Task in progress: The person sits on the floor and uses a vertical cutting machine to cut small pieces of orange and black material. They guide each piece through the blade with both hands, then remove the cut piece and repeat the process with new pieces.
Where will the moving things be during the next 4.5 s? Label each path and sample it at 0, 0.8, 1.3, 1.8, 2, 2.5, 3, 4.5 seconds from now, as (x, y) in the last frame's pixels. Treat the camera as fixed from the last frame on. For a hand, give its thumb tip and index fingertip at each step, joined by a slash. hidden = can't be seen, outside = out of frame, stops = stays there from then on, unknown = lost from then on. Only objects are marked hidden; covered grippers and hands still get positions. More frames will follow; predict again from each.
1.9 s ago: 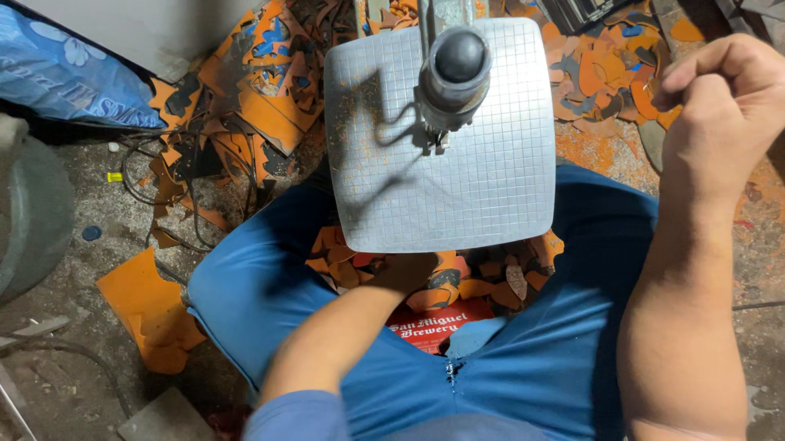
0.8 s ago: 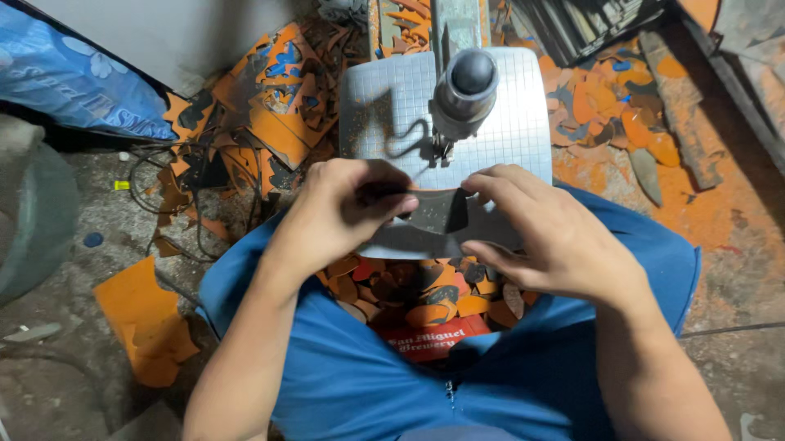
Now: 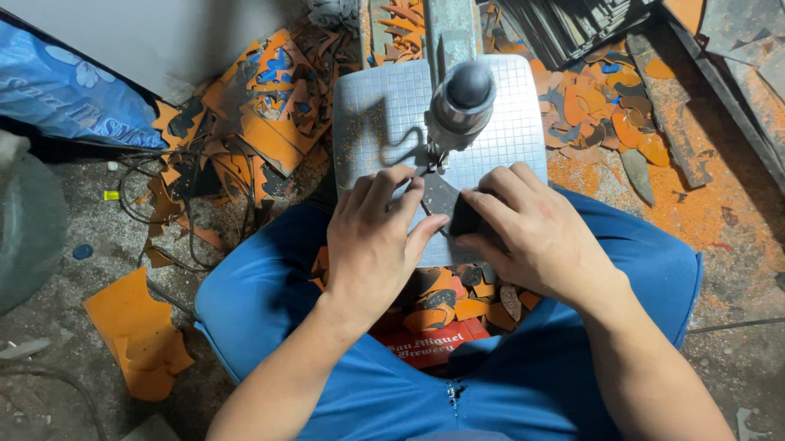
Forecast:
dark gray sheet piece: (449, 203) (449, 200) (448, 199) (447, 197) (446, 197) (447, 195) (445, 193) (444, 186)
left hand: (444, 223)/(420, 185) (451, 228)/(422, 179) (450, 227)/(423, 176) (443, 226)/(421, 173) (443, 224)/(420, 169) (441, 221)/(420, 168) (438, 213)/(419, 164) (437, 200)/(422, 148)
right hand: (465, 245)/(461, 194) (464, 233)/(462, 189) (465, 232)/(461, 190) (454, 232)/(462, 193) (453, 229)/(461, 192) (449, 229)/(461, 190) (444, 226)/(460, 189) (431, 217)/(471, 164)

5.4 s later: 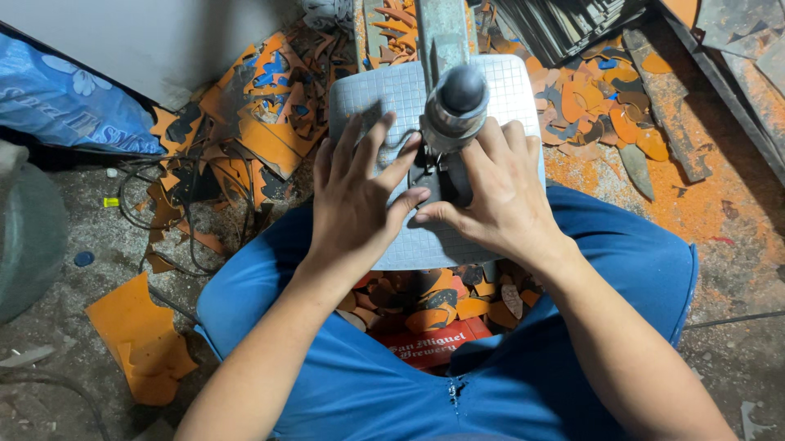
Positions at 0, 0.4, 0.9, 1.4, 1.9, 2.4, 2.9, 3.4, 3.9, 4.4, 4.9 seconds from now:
dark gray sheet piece: (435, 183) (433, 180) (429, 179) (427, 178) (425, 176) (425, 173) (424, 170) (421, 171) (421, 170) (418, 166) (414, 160)
left hand: (424, 191)/(414, 142) (425, 188)/(418, 136) (419, 183)/(419, 133) (416, 177)/(417, 131) (417, 173)/(415, 130) (413, 170)/(414, 130) (411, 168)/(411, 128) (411, 163)/(407, 117) (421, 180)/(407, 152) (429, 189)/(412, 145) (428, 185)/(411, 138)
right hand: (416, 217)/(445, 131) (410, 216)/(446, 129) (405, 207)/(448, 126) (406, 206)/(445, 125) (406, 201)/(435, 130) (404, 193)/(436, 123) (400, 188)/(438, 122) (417, 198)/(453, 124) (433, 210)/(454, 146) stops

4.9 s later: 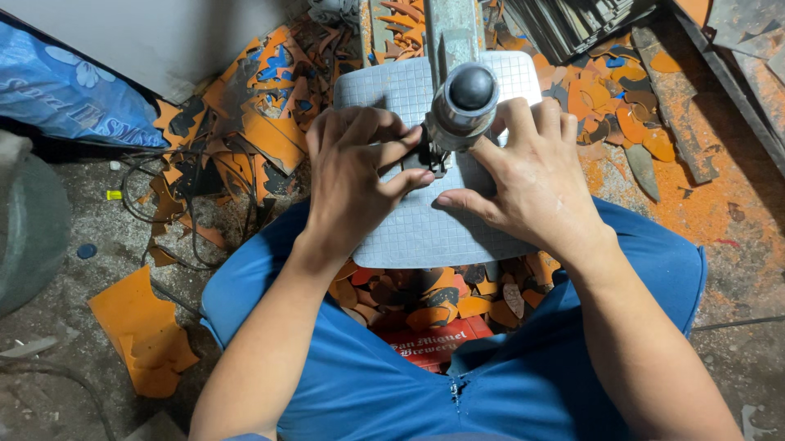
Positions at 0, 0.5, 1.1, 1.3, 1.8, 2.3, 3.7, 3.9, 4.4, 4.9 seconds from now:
dark gray sheet piece: (420, 157) (419, 151) (416, 146) (416, 145) (416, 142) (538, 83) hidden hidden hidden hidden
brown sheet piece with orange edges: hidden hidden hidden hidden hidden hidden hidden (486, 295) (462, 230) (454, 209)
left hand: (433, 182)/(416, 134) (427, 178)/(415, 134) (429, 174)/(414, 131) (430, 174)/(412, 136) (429, 158)/(412, 131) (371, 139)/(355, 91) (483, 327)/(476, 317) (482, 291)/(490, 270) (454, 254)/(435, 207) (435, 233)/(426, 200)
right hand: (440, 204)/(465, 143) (440, 201)/(465, 140) (442, 197)/(469, 140) (441, 197)/(474, 143) (441, 196)/(472, 141) (536, 165)/(586, 90) (531, 307)/(526, 310) (512, 263)/(503, 249) (485, 222)/(499, 198) (480, 239)/(472, 195)

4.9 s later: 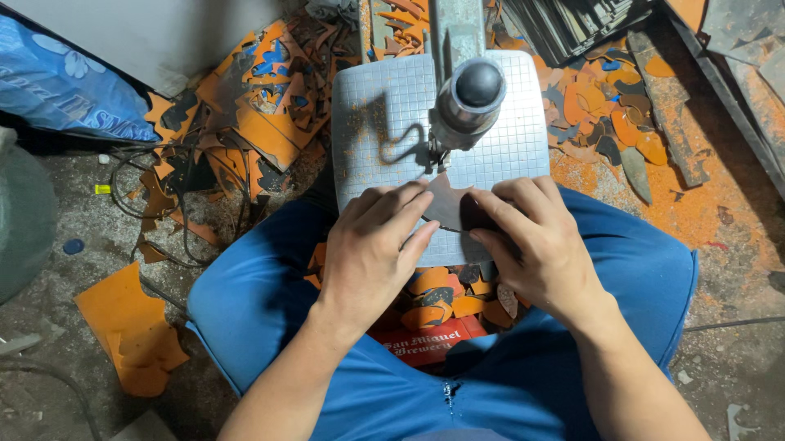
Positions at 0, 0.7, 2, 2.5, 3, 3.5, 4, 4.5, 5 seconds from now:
brown sheet piece with orange edges: (454, 206) (448, 200) (445, 198) (445, 199) (442, 199) stops
left hand: (434, 229)/(426, 196) (442, 222)/(423, 186) (441, 222)/(422, 186) (438, 223)/(424, 189) (437, 221)/(421, 188) (432, 220)/(419, 186) (430, 215)/(419, 187) (429, 213)/(418, 189) (426, 209)/(423, 195)
right hand: (479, 236)/(472, 192) (470, 226)/(468, 191) (468, 225)/(465, 192) (466, 229)/(465, 195) (462, 228)/(462, 197) (457, 228)/(460, 199) (453, 227)/(456, 197) (451, 226)/(457, 194) (453, 222)/(459, 192)

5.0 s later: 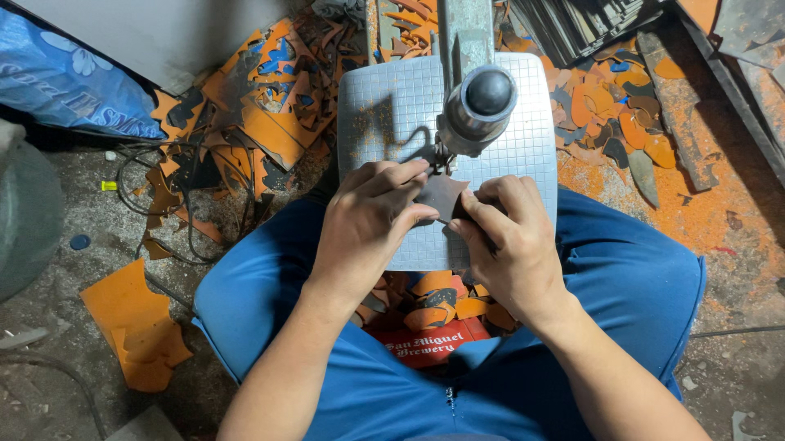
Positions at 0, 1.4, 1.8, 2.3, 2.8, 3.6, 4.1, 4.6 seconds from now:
left hand: (429, 211)/(425, 197) (431, 207)/(427, 193) (430, 206)/(426, 189) (433, 209)/(424, 184) (430, 207)/(426, 187) (429, 204)/(428, 192) (434, 199)/(425, 173) (428, 204)/(421, 171)

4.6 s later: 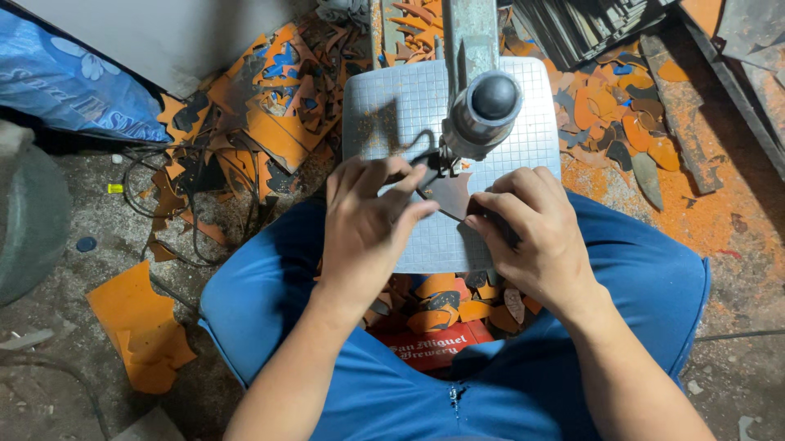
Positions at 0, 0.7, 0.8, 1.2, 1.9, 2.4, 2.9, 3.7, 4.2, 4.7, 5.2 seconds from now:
left hand: (433, 206)/(427, 173) (462, 217)/(428, 163) (462, 218)/(428, 164) (463, 218)/(430, 164) (462, 217)/(432, 167) (464, 214)/(431, 163) (465, 210)/(435, 156) (460, 202)/(433, 150) (455, 197)/(433, 143) (452, 195)/(433, 137) (456, 191)/(438, 130)
right hand: (471, 220)/(478, 201) (477, 227)/(476, 203) (477, 225)/(478, 201) (476, 226)/(483, 177) (472, 226)/(480, 172) (474, 224)/(476, 169) (472, 222)/(476, 166) (467, 215)/(473, 160) (461, 212)/(472, 159) (454, 210)/(473, 163) (452, 206)/(472, 164)

